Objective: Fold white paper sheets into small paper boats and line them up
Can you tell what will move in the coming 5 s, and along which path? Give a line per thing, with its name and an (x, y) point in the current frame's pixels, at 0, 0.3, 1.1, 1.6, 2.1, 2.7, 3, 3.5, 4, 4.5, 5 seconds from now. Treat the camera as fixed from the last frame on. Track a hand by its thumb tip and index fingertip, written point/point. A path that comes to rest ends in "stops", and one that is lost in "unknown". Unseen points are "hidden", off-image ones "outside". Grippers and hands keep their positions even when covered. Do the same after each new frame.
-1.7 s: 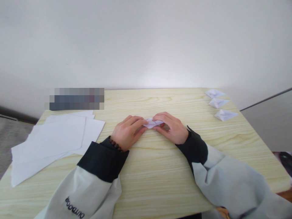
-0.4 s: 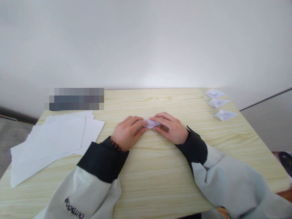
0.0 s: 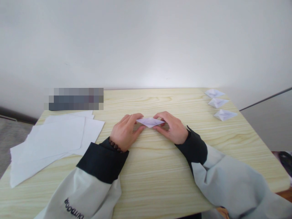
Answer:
left hand: (144, 125)/(142, 118) (145, 127)/(147, 123) (144, 126)/(146, 120) (139, 122)/(140, 119) (142, 123)/(144, 121) (141, 122)/(145, 124) (141, 122)/(141, 113) (141, 123)/(141, 118) (141, 123)/(140, 120) (142, 123)/(142, 123) (141, 122)/(141, 121)
right hand: (155, 127)/(153, 120) (155, 127)/(151, 124) (155, 127)/(150, 121) (156, 123)/(155, 114) (158, 121)/(156, 118) (157, 122)/(154, 121) (158, 121)/(155, 119) (159, 120)/(158, 116) (161, 118)/(158, 117) (157, 121)/(155, 122) (159, 118)/(157, 118)

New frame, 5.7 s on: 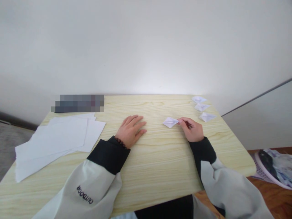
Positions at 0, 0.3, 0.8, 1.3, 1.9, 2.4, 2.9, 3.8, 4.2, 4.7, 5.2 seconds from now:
white paper boat: (170, 122) (198, 127) (212, 127) stops
white paper sheet: (94, 133) (94, 133) (94, 133) (94, 133) (94, 133) (93, 133) (89, 135) (88, 130) (114, 121) (143, 121) (147, 126)
left hand: (145, 130)/(146, 124) (146, 130)/(147, 126) (146, 129)/(147, 125) (145, 128)/(147, 125) (98, 139)/(84, 126) (96, 137)/(95, 129) (89, 137)/(89, 137) (76, 134)/(73, 131) (104, 118)/(99, 116) (131, 113)/(124, 104) (142, 124)/(138, 118)
right hand: (180, 121)/(178, 121) (209, 127)/(207, 126) (223, 126)/(222, 123) (192, 128)/(190, 127) (151, 126)/(148, 124) (150, 126)/(148, 124) (150, 126)/(148, 124) (150, 126)/(148, 124) (149, 125)/(148, 117) (152, 118)/(157, 119) (154, 118)/(151, 119)

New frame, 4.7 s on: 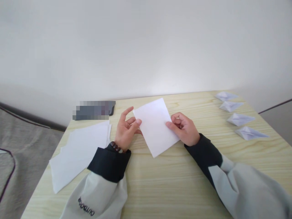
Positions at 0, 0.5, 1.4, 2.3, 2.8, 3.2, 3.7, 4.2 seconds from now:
white paper sheet: (156, 127) (161, 131) (159, 131) (161, 127) (159, 129) stops
left hand: (142, 120)/(134, 108) (155, 131)/(150, 124) (152, 126)/(149, 120) (155, 118)/(152, 118) (155, 122)/(151, 120) stops
right hand: (166, 124)/(172, 125) (168, 124)/(165, 124) (176, 122)/(163, 117) (169, 122)/(165, 116) (167, 122)/(163, 119) stops

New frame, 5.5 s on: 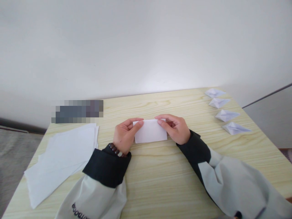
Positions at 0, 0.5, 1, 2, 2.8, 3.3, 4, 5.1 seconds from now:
white paper sheet: (151, 131) (154, 131) (155, 134) (147, 135) (152, 140) (161, 124) (152, 135) (154, 133)
left hand: (144, 122)/(143, 120) (147, 123)/(145, 123) (148, 125)/(147, 126) (142, 125)/(142, 126) (150, 130)/(150, 130) (136, 122)/(139, 122) (144, 126)/(144, 128) (144, 126)/(144, 127)
right hand: (159, 123)/(155, 120) (159, 123)/(156, 120) (160, 123)/(157, 122) (160, 126)/(161, 128) (156, 130)/(154, 132) (168, 117)/(166, 118) (159, 123)/(158, 126) (160, 122)/(158, 124)

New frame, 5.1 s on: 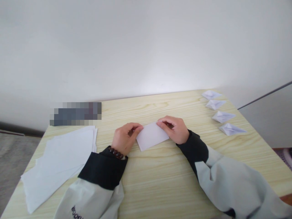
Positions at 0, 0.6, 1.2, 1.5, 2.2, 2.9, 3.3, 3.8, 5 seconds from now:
left hand: (143, 128)/(142, 128) (148, 136)/(150, 127) (144, 132)/(146, 122) (143, 132)/(147, 123) (143, 132)/(148, 124) (143, 132)/(148, 124) (143, 132)/(149, 125) (143, 131)/(149, 125) (146, 129)/(146, 128)
right hand: (158, 123)/(156, 126) (155, 126)/(155, 126) (156, 132)/(151, 129) (157, 131)/(151, 129) (157, 131)/(151, 129) (157, 130)/(151, 130) (157, 131)/(151, 130) (156, 128)/(154, 129) (155, 128)/(155, 130)

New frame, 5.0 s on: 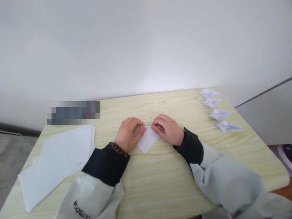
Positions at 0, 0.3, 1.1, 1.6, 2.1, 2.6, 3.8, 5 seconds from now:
white paper sheet: (148, 137) (147, 140) (149, 141) (147, 138) (147, 141) (152, 140) (148, 119) (150, 118)
left hand: (144, 127)/(144, 127) (145, 129)/(146, 130) (144, 130)/(146, 132) (143, 127)/(143, 132) (144, 129)/(144, 133) (143, 130)/(146, 134) (141, 126)/(143, 124) (147, 134)/(153, 126)
right hand: (153, 127)/(153, 128) (152, 130)/(152, 131) (153, 131)/(152, 132) (158, 130)/(159, 133) (156, 130)/(158, 134) (159, 127)/(161, 132) (153, 131)/(151, 129) (157, 119)/(160, 122)

